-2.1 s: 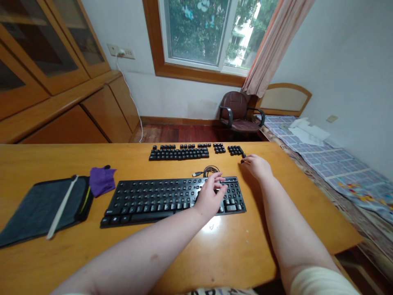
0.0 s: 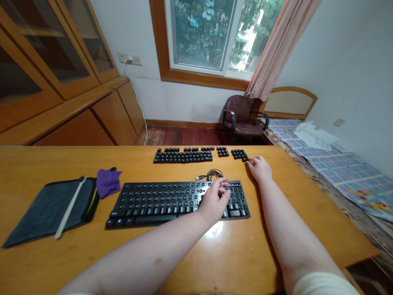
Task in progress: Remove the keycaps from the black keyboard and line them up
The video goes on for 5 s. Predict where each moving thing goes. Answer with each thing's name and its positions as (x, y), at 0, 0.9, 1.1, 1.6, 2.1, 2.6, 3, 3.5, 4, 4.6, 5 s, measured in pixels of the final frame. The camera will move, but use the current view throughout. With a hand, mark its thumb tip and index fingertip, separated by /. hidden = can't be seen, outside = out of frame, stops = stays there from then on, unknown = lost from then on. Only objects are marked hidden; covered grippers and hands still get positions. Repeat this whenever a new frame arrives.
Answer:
thin metal prying tool: hidden hidden hidden hidden hidden (266, 153) (260, 187) (249, 189) (248, 197) (246, 198) (265, 198)
left hand: (227, 192)/(227, 180) (228, 192)/(228, 181) (228, 192)/(228, 181) (228, 192)/(228, 181) (228, 192)/(228, 181) (231, 196)/(232, 184) (242, 219)/(242, 196) (242, 217)/(242, 198) (240, 215)/(241, 204) stops
right hand: (248, 162)/(248, 160) (246, 163)/(245, 162) (247, 163)/(246, 161) (249, 163)/(249, 159) (249, 163)/(248, 160) (264, 153)/(260, 154) (247, 181)/(250, 194) (237, 186)/(241, 198) (234, 201)/(236, 208) (236, 195)/(237, 205) (244, 192)/(245, 205)

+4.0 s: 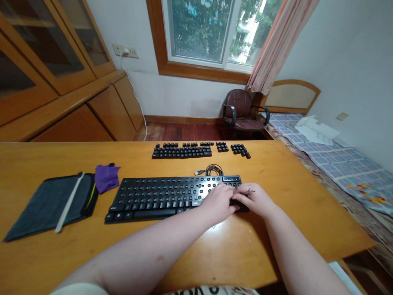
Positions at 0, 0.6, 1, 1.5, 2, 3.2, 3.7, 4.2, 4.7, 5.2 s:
small black keycap: hidden hidden hidden hidden (233, 194) (229, 182) (231, 180) (242, 155) (238, 159) (239, 155)
thin metal prying tool: (247, 192) (245, 192) (264, 193) (256, 188) (257, 192) (266, 190) (249, 187) hidden hidden hidden
left hand: (238, 209)/(239, 198) (239, 208)/(241, 197) (239, 210)/(240, 197) (238, 200)/(240, 192) (235, 198)/(240, 193) (231, 185)/(232, 181) (229, 183)/(230, 180) (229, 185)/(231, 182) stops
right hand: (233, 196)/(235, 202) (234, 190)/(235, 200) (242, 186)/(243, 199) (245, 180)/(243, 193) (245, 189)/(241, 199) (253, 184)/(243, 186) (237, 184)/(235, 178) (243, 156)/(243, 155) (239, 161)/(238, 159) (241, 157)/(240, 156)

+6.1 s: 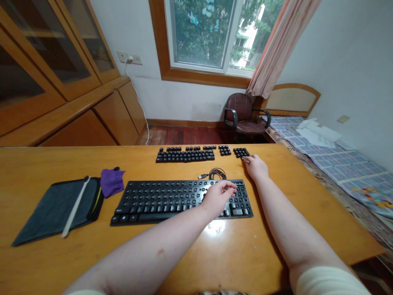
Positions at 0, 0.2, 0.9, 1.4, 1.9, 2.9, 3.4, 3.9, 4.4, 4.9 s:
thin metal prying tool: hidden hidden (250, 188) (242, 186) (241, 192) (244, 195) (244, 201) (262, 189) (258, 192) (256, 189)
left hand: (233, 189)/(236, 188) (233, 189)/(237, 188) (228, 192)/(234, 185) (229, 191)/(234, 185) (229, 191)/(234, 185) (235, 202)/(243, 193) (241, 210)/(242, 205) (244, 210)/(245, 194) (240, 203)/(244, 198) (239, 201)/(242, 193)
right hand: (246, 160)/(244, 158) (247, 159)/(247, 157) (241, 185)/(243, 194) (235, 183)/(238, 194) (233, 191)/(235, 200) (237, 193)/(236, 200) (237, 197)/(236, 205) (254, 182)/(250, 193) (254, 190)/(247, 195) (251, 185)/(245, 192)

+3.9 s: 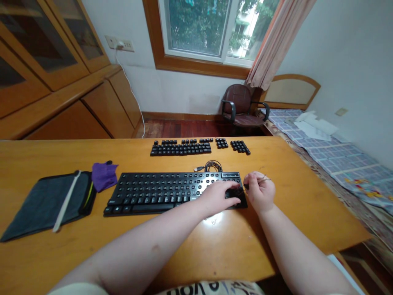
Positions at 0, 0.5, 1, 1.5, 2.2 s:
small black keycap: hidden (233, 192) (234, 187) (230, 179) (243, 165)
left hand: (239, 202)/(240, 187) (235, 196)/(239, 191) (235, 193)/(238, 185) (228, 178)/(231, 177) (227, 179)/(229, 175)
right hand: (250, 175)/(245, 185) (249, 182)/(242, 187) (247, 178)/(240, 184) (248, 177)/(240, 180) (242, 166)/(243, 165)

